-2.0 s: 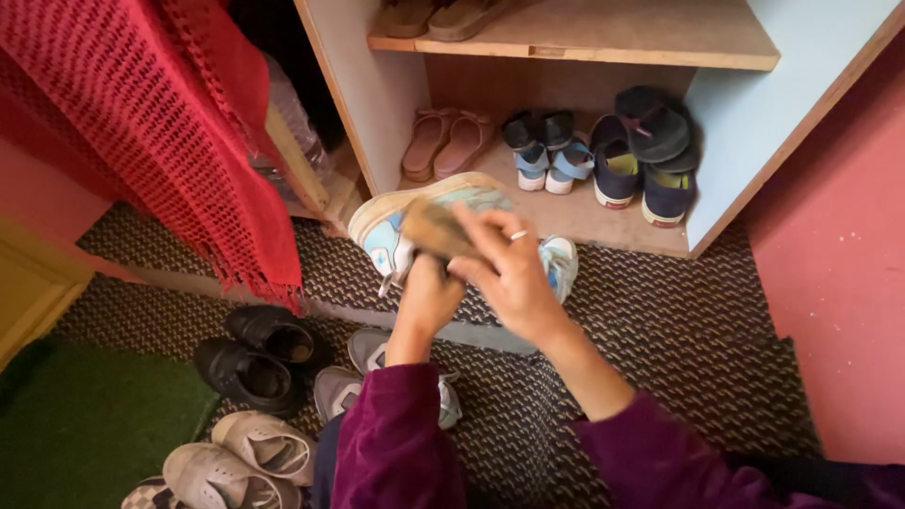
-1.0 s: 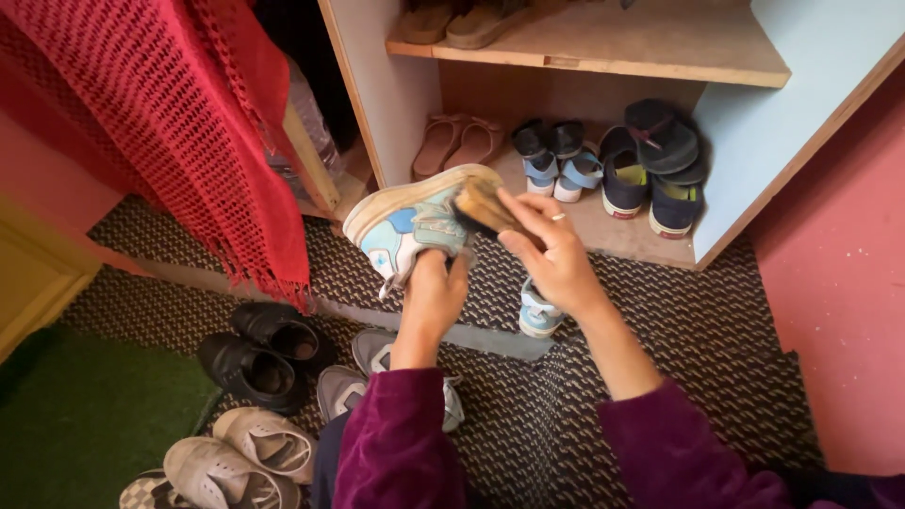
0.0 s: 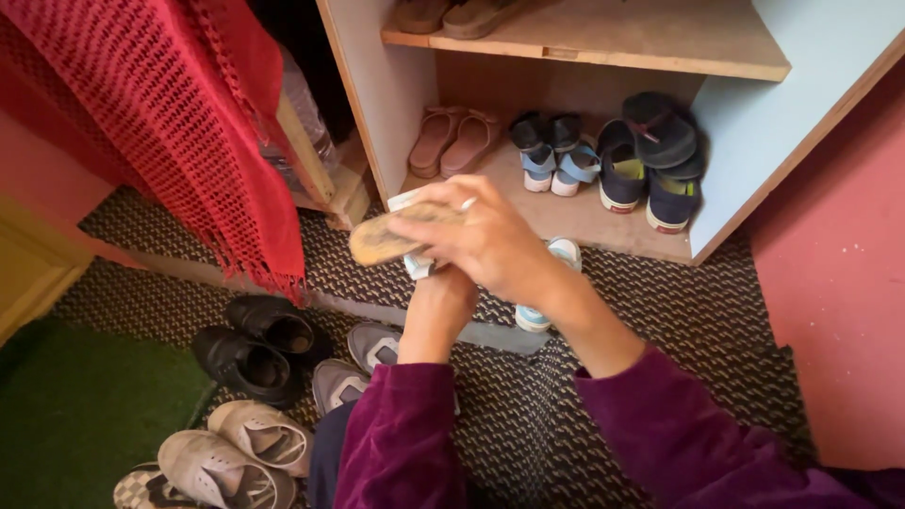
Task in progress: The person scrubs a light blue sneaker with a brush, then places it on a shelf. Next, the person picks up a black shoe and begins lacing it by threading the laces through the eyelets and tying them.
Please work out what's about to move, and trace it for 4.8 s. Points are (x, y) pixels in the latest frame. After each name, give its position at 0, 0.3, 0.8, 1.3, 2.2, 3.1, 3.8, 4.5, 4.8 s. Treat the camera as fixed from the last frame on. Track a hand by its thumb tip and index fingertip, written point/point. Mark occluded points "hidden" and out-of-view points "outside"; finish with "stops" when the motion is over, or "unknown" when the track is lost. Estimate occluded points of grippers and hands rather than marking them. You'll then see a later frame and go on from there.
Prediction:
light blue sneaker: (417, 226) (410, 229) (413, 224) (416, 227) (412, 213) (415, 215) (412, 224) (407, 223) (399, 220)
wooden shoe brush: (404, 232) (458, 228) (450, 231) (456, 233) (418, 249) (417, 256) (447, 184) (468, 180) (460, 163)
left hand: (467, 275)/(472, 253) (456, 269)/(467, 252) (461, 277)/(468, 257) (462, 276)/(471, 258) (455, 262)/(462, 233) (457, 258)/(460, 222) (455, 259)/(456, 244) (453, 243)/(455, 230) (446, 232)/(448, 216)
right hand: (431, 252)/(399, 221) (480, 260)/(461, 217) (473, 260)/(450, 221) (477, 259)/(452, 223) (444, 270)/(411, 238) (443, 278)/(407, 247) (458, 205)/(457, 157) (469, 212)/(481, 171) (467, 202)/(477, 157)

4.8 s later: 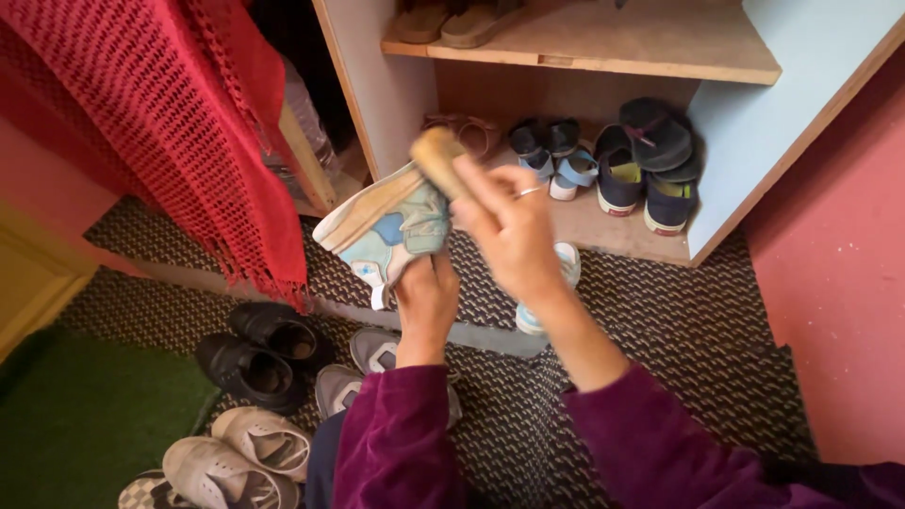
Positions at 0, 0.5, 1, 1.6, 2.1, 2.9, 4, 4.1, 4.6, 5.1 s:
light blue sneaker: (392, 226) (384, 220) (398, 199) (407, 209) (409, 208) (413, 194) (408, 199) (400, 197) stops
wooden shoe brush: (450, 170) (411, 191) (407, 213) (445, 178) (454, 176) (463, 188) (450, 220) (463, 234) (469, 241) (489, 247)
left hand: (439, 237)/(440, 222) (445, 244)/(432, 220) (440, 240)/(436, 239) (347, 253)/(398, 208) (340, 254)/(404, 205) (325, 245)/(398, 199) (311, 259)/(395, 205) (301, 262)/(385, 205) (299, 264)/(385, 208) (386, 224)/(383, 202)
right hand: (457, 207)/(466, 164) (432, 238)/(435, 193) (424, 256)/(423, 213) (454, 218)/(446, 177) (464, 210)/(453, 170) (476, 223)/(470, 181) (470, 255)/(465, 215) (478, 263)/(473, 223) (474, 271)/(470, 229) (496, 265)/(505, 240)

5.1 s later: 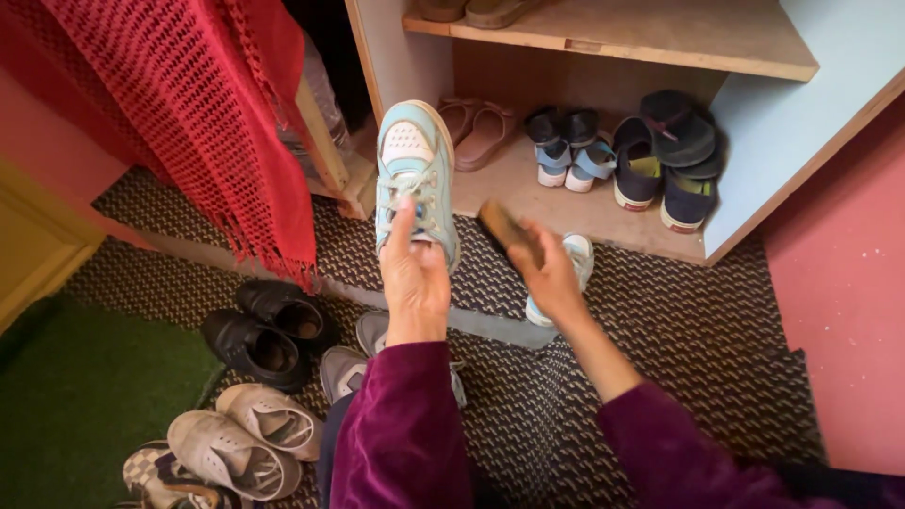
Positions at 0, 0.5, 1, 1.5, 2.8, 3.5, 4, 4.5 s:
light blue sneaker: (414, 181) (437, 231) (458, 237) (463, 236) (435, 229) (414, 228) (418, 224) (431, 217)
wooden shoe brush: (508, 233) (491, 268) (503, 269) (503, 269) (488, 269) (462, 201) (454, 171) (464, 169)
left hand: (405, 204)/(403, 182) (448, 232)/(431, 227) (467, 240)/(457, 232) (473, 235)/(470, 231) (435, 233)/(423, 226) (402, 228)/(401, 220) (394, 221)/(407, 211) (402, 217)/(419, 206)
right hand: (513, 252)/(523, 226) (494, 287)/(500, 270) (485, 242)/(480, 228) (489, 239)/(483, 229) (490, 292)/(495, 256) (467, 237)/(469, 195) (463, 209)/(467, 168) (470, 211)/(475, 171)

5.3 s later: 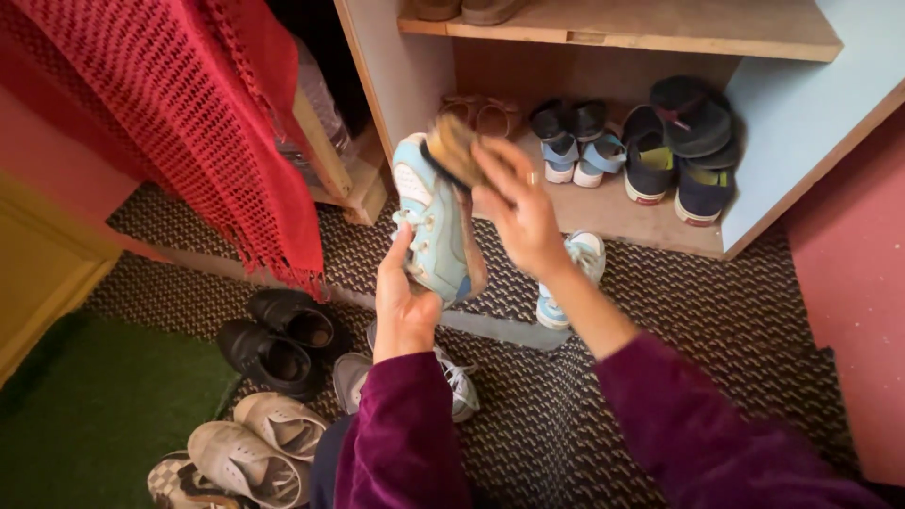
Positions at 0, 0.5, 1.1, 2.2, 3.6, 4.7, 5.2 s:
light blue sneaker: (434, 219) (431, 222) (434, 225) (437, 231) (402, 224) (411, 238) (396, 235)
wooden shoe brush: (462, 156) (471, 142) (474, 144) (483, 173) (453, 208) (465, 178) (441, 192)
left hand: (404, 226)/(421, 214) (427, 228)/(421, 214) (447, 233)/(426, 221) (461, 228)/(439, 214) (420, 228)/(395, 220) (456, 236)/(429, 237) (455, 231)/(434, 224)
right hand: (476, 198)/(477, 155) (492, 182)/(483, 142) (493, 178)/(481, 140) (496, 221)/(491, 185) (476, 250)/(459, 213) (477, 213)/(467, 176) (468, 222)/(458, 183)

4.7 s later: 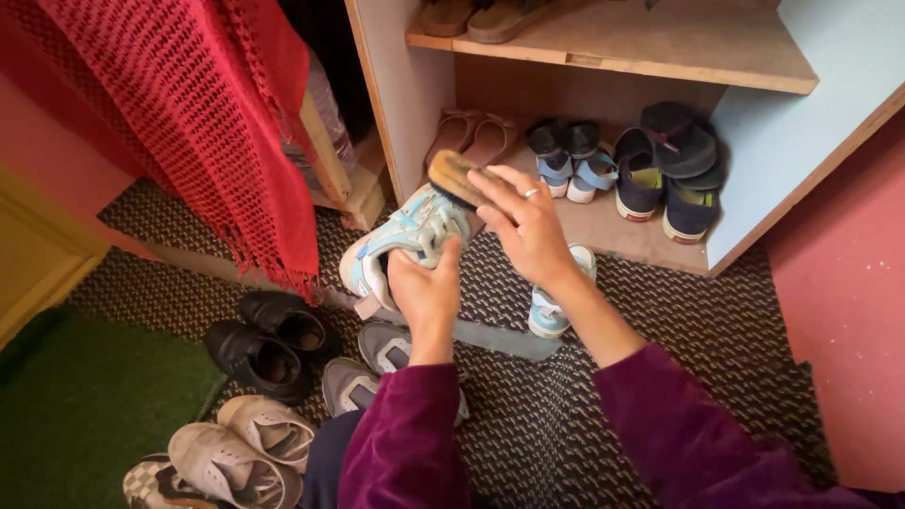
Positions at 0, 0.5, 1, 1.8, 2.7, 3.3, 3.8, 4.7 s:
light blue sneaker: (410, 238) (397, 233) (396, 228) (423, 222) (424, 215) (399, 207) (356, 204) (414, 253)
wooden shoe brush: (467, 181) (444, 192) (467, 160) (457, 147) (445, 189) (420, 171) (474, 241) (480, 276)
left hand: (455, 238)/(427, 238) (455, 232)/(434, 224) (457, 235)/(437, 219) (430, 227)/(414, 208) (396, 227)/(409, 210) (371, 225)/(384, 204) (336, 239)/(344, 208) (411, 253)/(412, 253)
right hand: (477, 215)/(469, 179) (469, 223)/(462, 184) (486, 202)/(483, 163) (478, 187)/(467, 145) (467, 226)/(466, 185) (446, 213)/(436, 168) (466, 266)/(490, 221) (492, 271)/(478, 273)

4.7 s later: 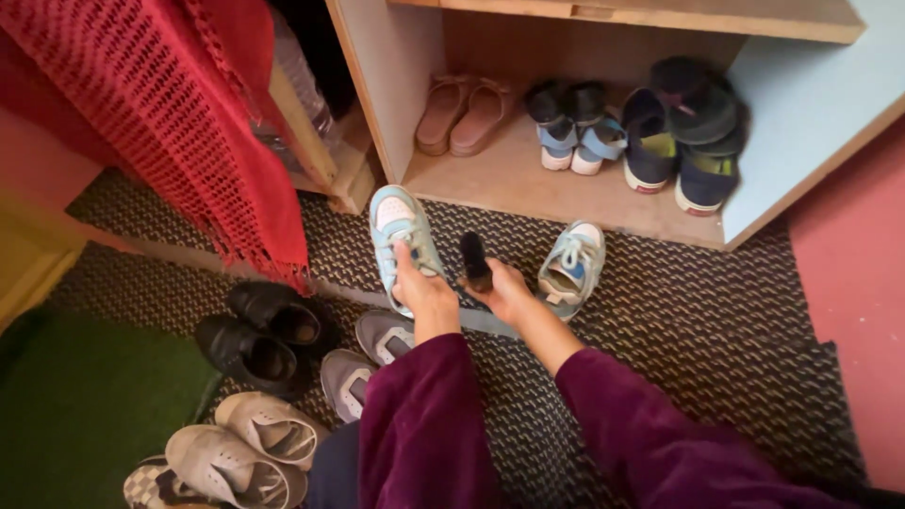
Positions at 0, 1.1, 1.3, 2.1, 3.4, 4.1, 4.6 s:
light blue sneaker: (403, 243) (491, 244) (498, 244) (502, 255) (510, 72) outside outside
light blue sneaker: (571, 270) (593, 246) (598, 230) (594, 248) hidden hidden outside
wooden shoe brush: (475, 263) (458, 251) (458, 251) (458, 251) hidden hidden hidden
left hand: (399, 244)/(401, 243) (468, 255)/(480, 238) (481, 249)/(491, 238) (500, 321)/(489, 295) (523, 204)/(519, 177) (606, 55)/(591, 22) outside
right hand: (488, 256)/(473, 259) (541, 302)/(549, 280) (557, 299)/(551, 281) (544, 307)/(558, 283) (585, 195)/(600, 176) (655, 54)/(683, 17) outside

